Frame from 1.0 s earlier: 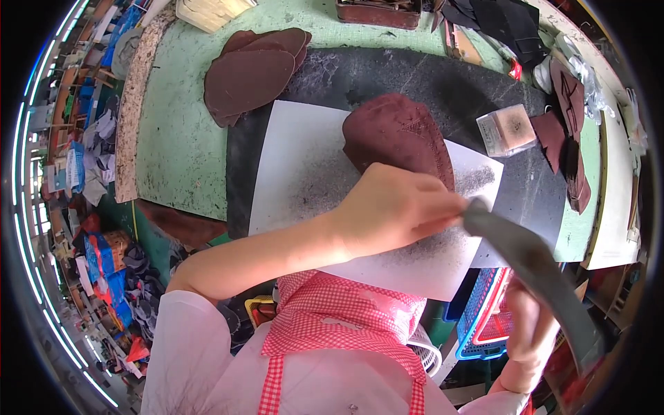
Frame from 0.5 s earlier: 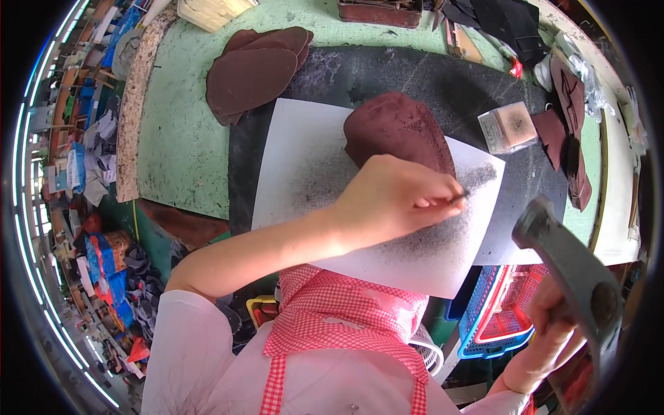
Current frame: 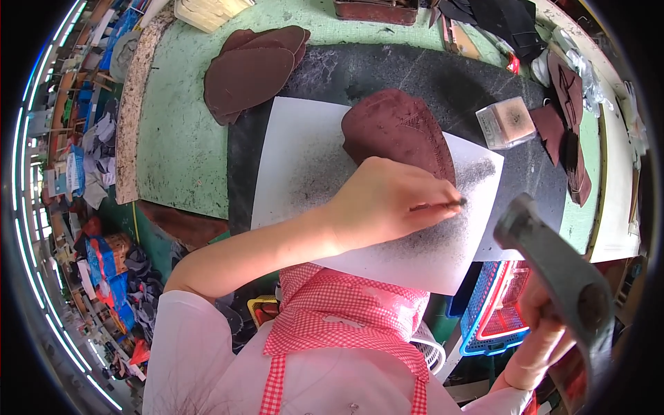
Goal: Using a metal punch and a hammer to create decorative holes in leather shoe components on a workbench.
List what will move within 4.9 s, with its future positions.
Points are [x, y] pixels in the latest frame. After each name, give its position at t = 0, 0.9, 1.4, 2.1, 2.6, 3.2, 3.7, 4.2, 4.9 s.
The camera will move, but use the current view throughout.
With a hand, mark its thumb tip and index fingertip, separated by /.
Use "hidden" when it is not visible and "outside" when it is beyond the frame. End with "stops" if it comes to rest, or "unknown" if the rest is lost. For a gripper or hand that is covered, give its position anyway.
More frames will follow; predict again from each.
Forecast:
steel-headed hammer: [576, 290] [556, 239] [550, 228] [545, 233] [556, 237] [551, 244] [563, 275] [535, 256] [525, 245]
thin metal punch: [451, 204] [453, 160] [454, 153] [457, 168] [454, 165] [453, 174] [456, 198] [445, 187] [439, 172]
left hand: [441, 210]/[451, 198] [453, 178]/[459, 172] [455, 179]/[463, 169] [453, 190]/[458, 183] [450, 191]/[454, 185] [444, 199]/[449, 193] [446, 214]/[451, 198] [440, 210]/[446, 201] [435, 200]/[437, 191]
right hand: [521, 290]/[530, 261] [531, 277]/[536, 244] [533, 261]/[527, 248] [529, 265]/[521, 248] [538, 270]/[524, 258] [532, 275]/[519, 261] [524, 294]/[527, 281] [517, 292]/[516, 268] [514, 279]/[507, 266]

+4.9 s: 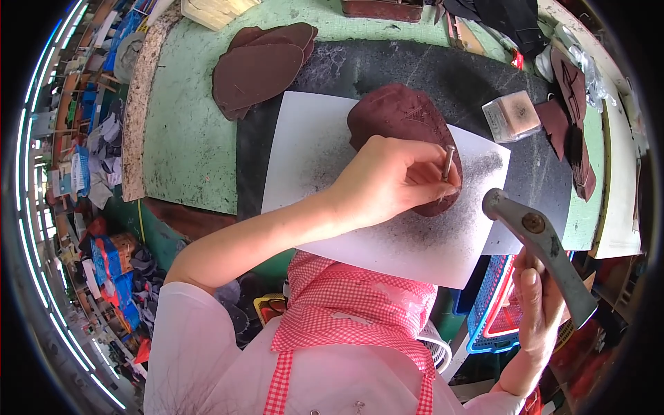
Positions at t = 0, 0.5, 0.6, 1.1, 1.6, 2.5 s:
steel-headed hammer: [534, 237] [527, 251] [530, 243] [535, 242] [572, 254] [506, 238]
thin metal punch: [447, 165] [445, 167] [444, 167] [437, 161] [449, 186] [443, 160]
left hand: [444, 192]/[445, 184] [441, 210]/[447, 196] [439, 197]/[445, 187] [441, 186]/[448, 179] [443, 209]/[443, 200] [446, 188]/[450, 181]
right hand: [524, 271]/[516, 258] [508, 280]/[512, 258] [516, 274]/[516, 248] [518, 275]/[510, 256] [553, 290]/[549, 247] [494, 258]/[501, 249]

